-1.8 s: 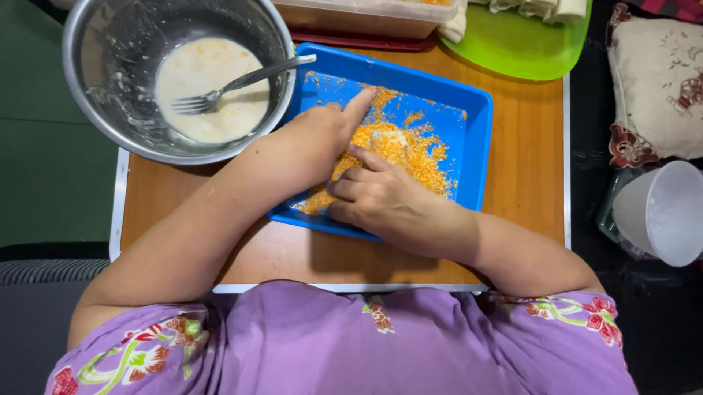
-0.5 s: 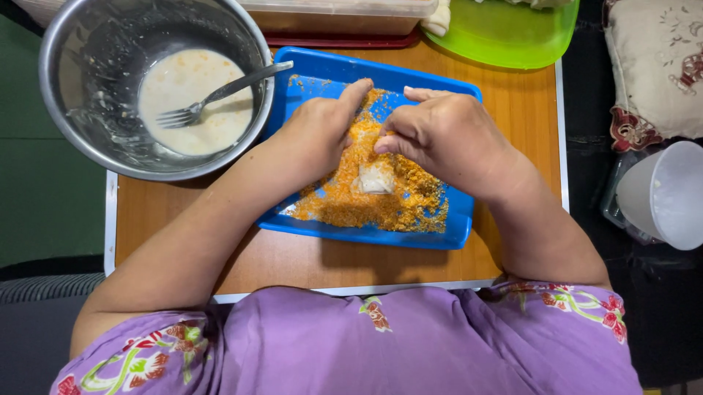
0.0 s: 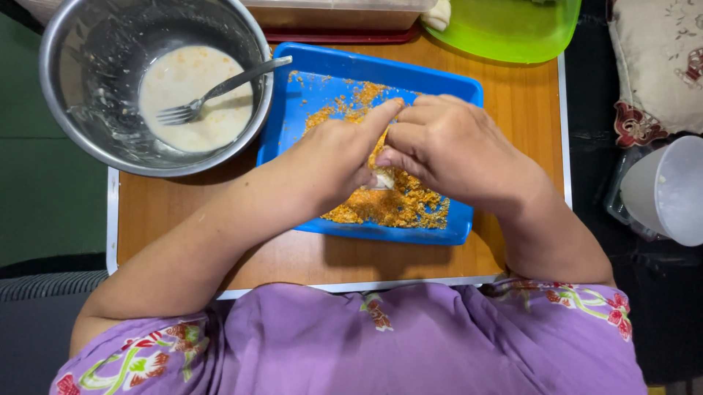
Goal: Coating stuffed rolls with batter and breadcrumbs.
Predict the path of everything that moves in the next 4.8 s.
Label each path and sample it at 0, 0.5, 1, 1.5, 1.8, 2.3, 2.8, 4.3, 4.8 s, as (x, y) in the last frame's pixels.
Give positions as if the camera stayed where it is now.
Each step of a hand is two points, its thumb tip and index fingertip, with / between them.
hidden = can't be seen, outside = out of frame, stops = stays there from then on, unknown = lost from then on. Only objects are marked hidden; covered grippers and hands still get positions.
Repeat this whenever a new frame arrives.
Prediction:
stuffed roll: (380, 176) (380, 176) (380, 176) (380, 176) (380, 176) (363, 155) (359, 156) (359, 156) (379, 113)
orange breadcrumbs: (379, 192) (380, 179) (374, 180) (357, 179) (356, 181) (346, 179) (349, 184) (360, 167) (377, 173)
left hand: (378, 180)/(393, 102) (358, 161)/(381, 92) (332, 150)/(345, 99) (325, 134)/(341, 88) (327, 136)/(347, 93) (323, 136)/(342, 86) (316, 134)/(341, 85) (343, 207)/(339, 176) (350, 120)/(359, 93)
right hand: (377, 165)/(398, 149) (415, 142)/(429, 128) (400, 152)/(408, 140) (375, 166)/(374, 159) (382, 167)/(385, 158) (348, 207)/(333, 145) (364, 205)/(346, 142) (367, 198)/(364, 175) (383, 104)/(387, 98)

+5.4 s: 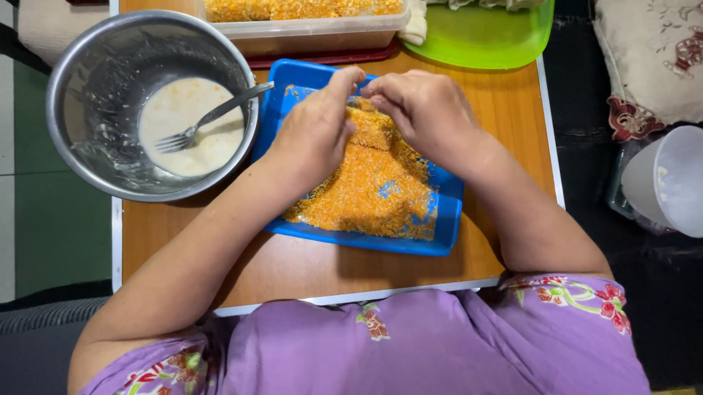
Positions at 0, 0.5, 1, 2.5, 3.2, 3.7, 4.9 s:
stuffed roll: (369, 128) (352, 139) (337, 155) (357, 137) (349, 143) (344, 146) hidden
orange breadcrumbs: (365, 187) (350, 198) (350, 198) (359, 180) (342, 193) stops
left hand: (351, 124)/(358, 76) (336, 157)/(330, 82) (310, 159)/(321, 107) (326, 154)/(331, 96) (314, 159)/(314, 103) (324, 171)/(326, 111) (316, 155)/(310, 106)
right hand: (374, 100)/(375, 95) (348, 162)/(342, 104) (328, 188)/(320, 136) (378, 127)/(389, 116) (338, 190)/(330, 133) (359, 180)/(335, 118) (340, 209)/(321, 149)

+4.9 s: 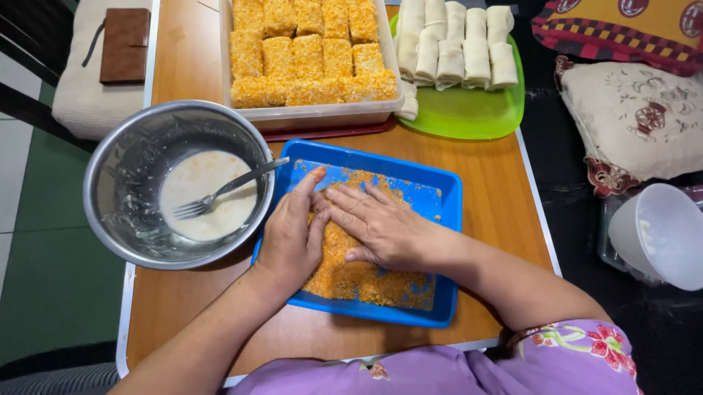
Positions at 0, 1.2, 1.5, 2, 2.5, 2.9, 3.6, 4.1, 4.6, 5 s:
orange breadcrumbs: (354, 261) (354, 261) (354, 261) (354, 261) (354, 261) (354, 261) (349, 245) (346, 246) (352, 259) (352, 259)
left hand: (323, 213)/(318, 170) (315, 211)/(317, 172) (314, 210)/(317, 170) (315, 211)/(318, 171) (316, 212)/(319, 171) (317, 207)/(318, 169) (307, 212)/(319, 168) (319, 210)/(322, 173) (322, 206)/(322, 175) (314, 208)/(324, 175)
right hand: (345, 263)/(326, 206) (344, 259)/(328, 204) (347, 259)/(330, 202) (341, 260)/(329, 202) (340, 258)/(327, 202) (412, 208)/(404, 196) (365, 207)/(362, 201) (356, 208)/(349, 201) (341, 253)/(326, 194) (345, 250)/(321, 203)

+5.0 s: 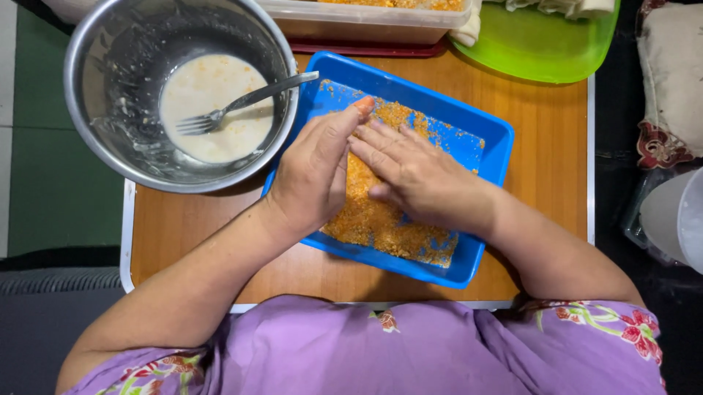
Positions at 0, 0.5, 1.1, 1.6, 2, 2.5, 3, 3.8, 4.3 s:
stuffed roll: (366, 167) (374, 162) (384, 166) (383, 169) (383, 169) (383, 169) (364, 170) (379, 168) (378, 170)
orange breadcrumbs: (373, 206) (373, 206) (373, 206) (390, 199) (388, 197) (389, 198) (374, 197) stops
left hand: (343, 143)/(364, 102) (362, 182)/(359, 106) (378, 195)/(386, 113) (324, 161)/(362, 103) (343, 150)/(361, 97) (357, 157)/(378, 119) (339, 142)/(368, 94) (377, 197)/(372, 117) (371, 200)/(376, 111)
right hand: (370, 195)/(350, 138) (388, 186)/(364, 127) (400, 185)/(379, 131) (411, 142)/(380, 119) (416, 142)/(417, 140) (409, 165)/(400, 158) (369, 212)/(361, 140) (405, 173)/(391, 141) (393, 181)/(382, 145)

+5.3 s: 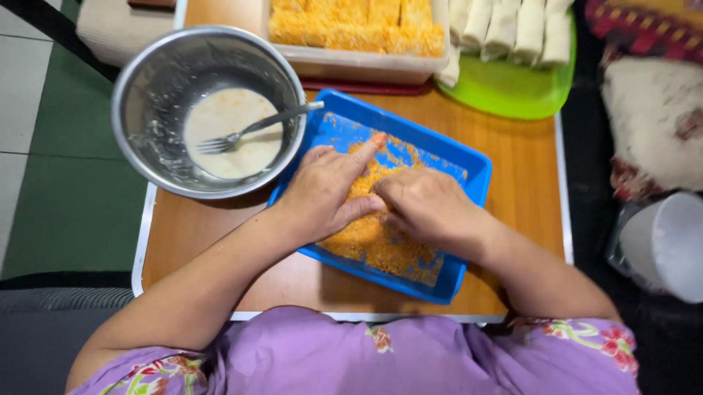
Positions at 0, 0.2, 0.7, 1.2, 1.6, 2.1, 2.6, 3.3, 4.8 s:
stuffed roll: (376, 193) (381, 192) (403, 20) outside outside outside outside outside outside
left hand: (381, 207)/(379, 134) (370, 186)/(367, 128) (373, 188)/(381, 143) (397, 182)/(404, 137) (398, 181)/(404, 136) (396, 182)/(405, 133) (396, 181)/(403, 130) (396, 183)/(399, 131) (393, 182)/(396, 131)
right hand: (389, 216)/(379, 192) (388, 211)/(384, 183) (400, 27)/outside outside outside outside outside outside outside

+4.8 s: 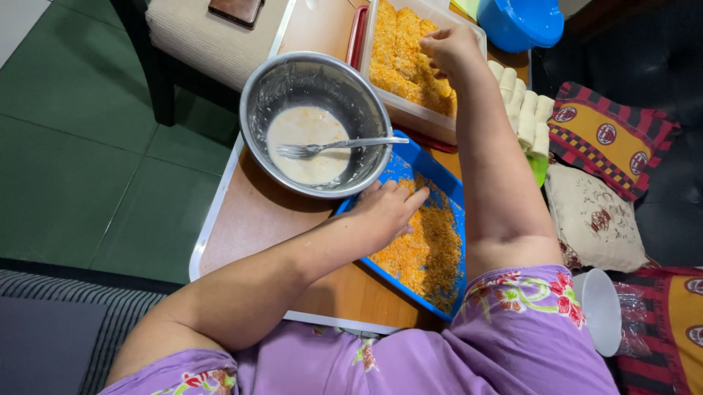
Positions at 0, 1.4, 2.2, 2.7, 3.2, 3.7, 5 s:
blue plastic tray: (411, 225) (406, 234) (408, 232) (410, 237) (424, 228) (421, 247) (422, 244)
orange breadcrumbs: (423, 244) (404, 252) (411, 263) (416, 244) (420, 238) (416, 244) (411, 247)
left hand: (410, 232)/(424, 191) (390, 218)/(402, 205) (401, 227)/(434, 188) (367, 284)/(413, 211) (382, 279)/(423, 203) (399, 291)/(434, 229) (457, 343)/(464, 295)
right hand: (421, 42)/(423, 43) (439, 244)/(432, 232) (428, 238)/(437, 239) (421, 295)/(412, 283) (457, 284)/(464, 281) (444, 286)/(440, 284) (436, 221)/(447, 230)

